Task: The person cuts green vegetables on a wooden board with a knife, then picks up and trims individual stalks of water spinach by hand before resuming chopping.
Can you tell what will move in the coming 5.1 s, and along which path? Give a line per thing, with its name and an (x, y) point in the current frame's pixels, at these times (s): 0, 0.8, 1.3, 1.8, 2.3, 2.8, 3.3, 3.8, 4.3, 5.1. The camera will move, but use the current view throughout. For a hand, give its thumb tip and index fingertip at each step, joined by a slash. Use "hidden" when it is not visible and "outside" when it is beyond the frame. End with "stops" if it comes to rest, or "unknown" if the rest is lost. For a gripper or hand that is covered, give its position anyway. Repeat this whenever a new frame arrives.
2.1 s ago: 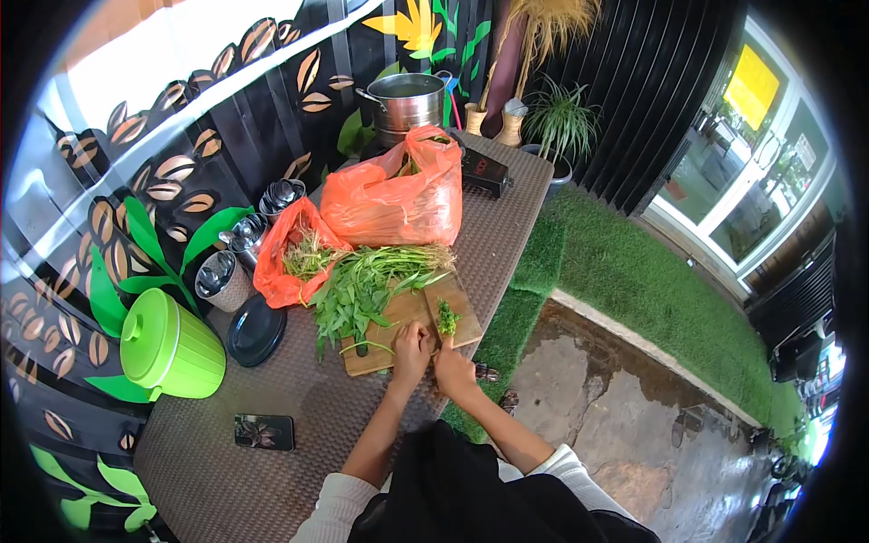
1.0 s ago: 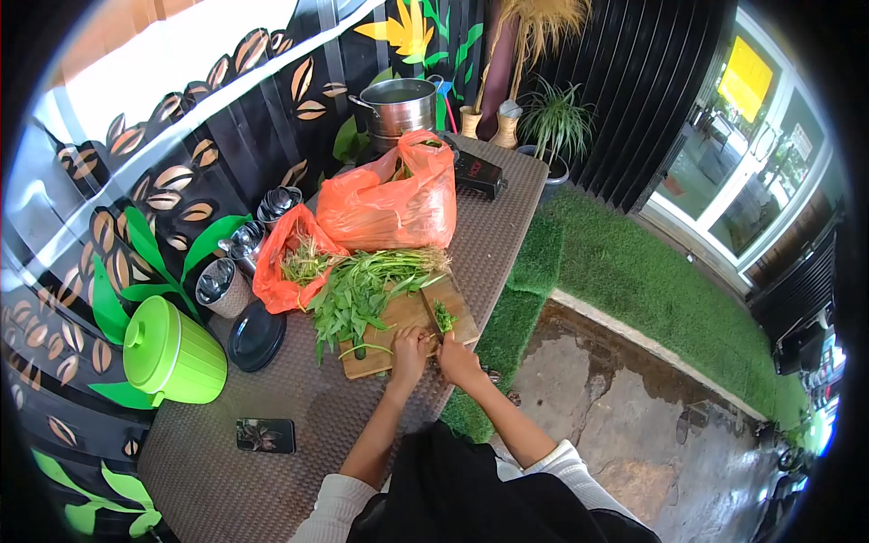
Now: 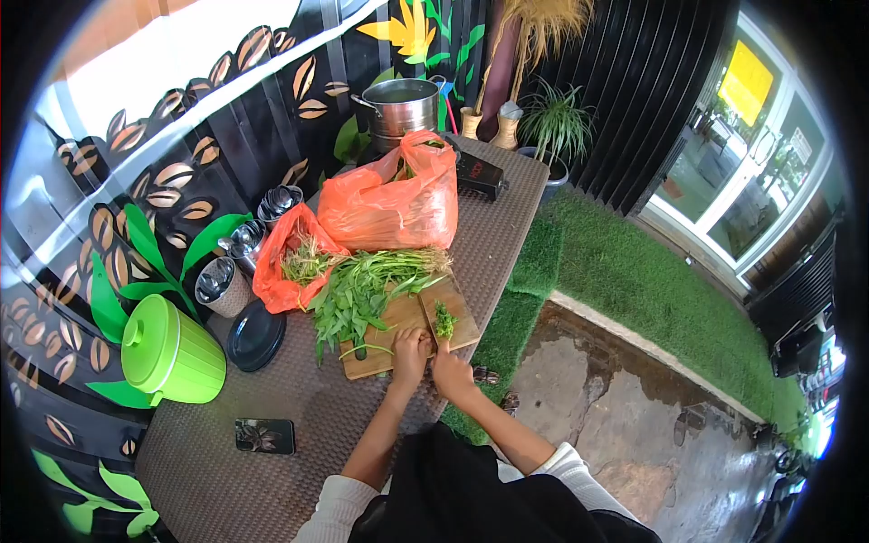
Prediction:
long curved water spinach stalk: (365, 346) (365, 346) (365, 346) (365, 346) (365, 346) (382, 355) (413, 345) (412, 348) stops
left hand: (425, 336)/(424, 333) (425, 339)/(423, 334) (423, 339)/(421, 337) (422, 342)/(420, 340) (420, 339)/(418, 337) (392, 365)/(393, 351) (428, 340)/(425, 334) (429, 340)/(426, 334) (429, 338)/(425, 333) (423, 341)/(418, 326)

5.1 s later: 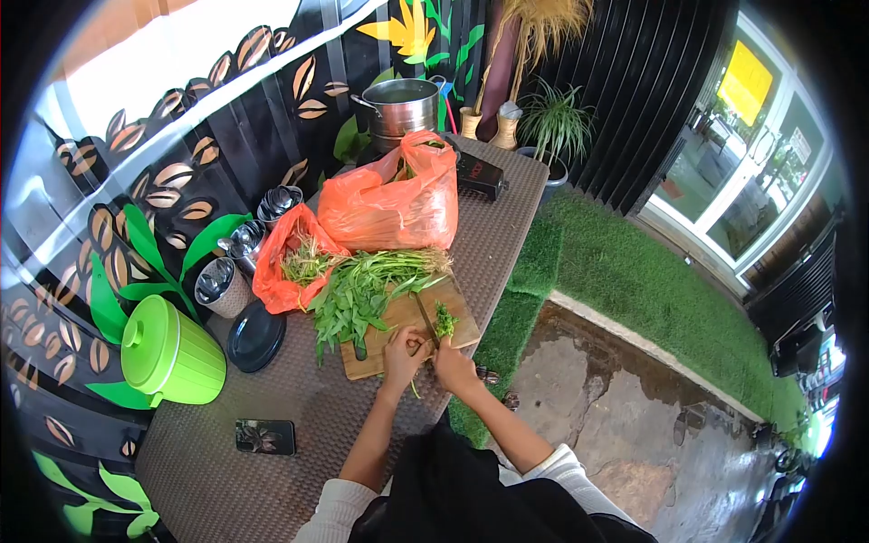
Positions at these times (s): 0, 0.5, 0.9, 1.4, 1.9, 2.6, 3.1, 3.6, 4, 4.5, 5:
left hand: (424, 341)/(419, 327) (424, 340)/(417, 327) (426, 342)/(421, 337) (421, 339)/(422, 332) (422, 340)/(421, 335) (422, 341)/(421, 336) (420, 342)/(419, 336) (418, 343)/(418, 337) (417, 342)/(417, 337) (415, 344)/(409, 337) (416, 345)/(408, 341)

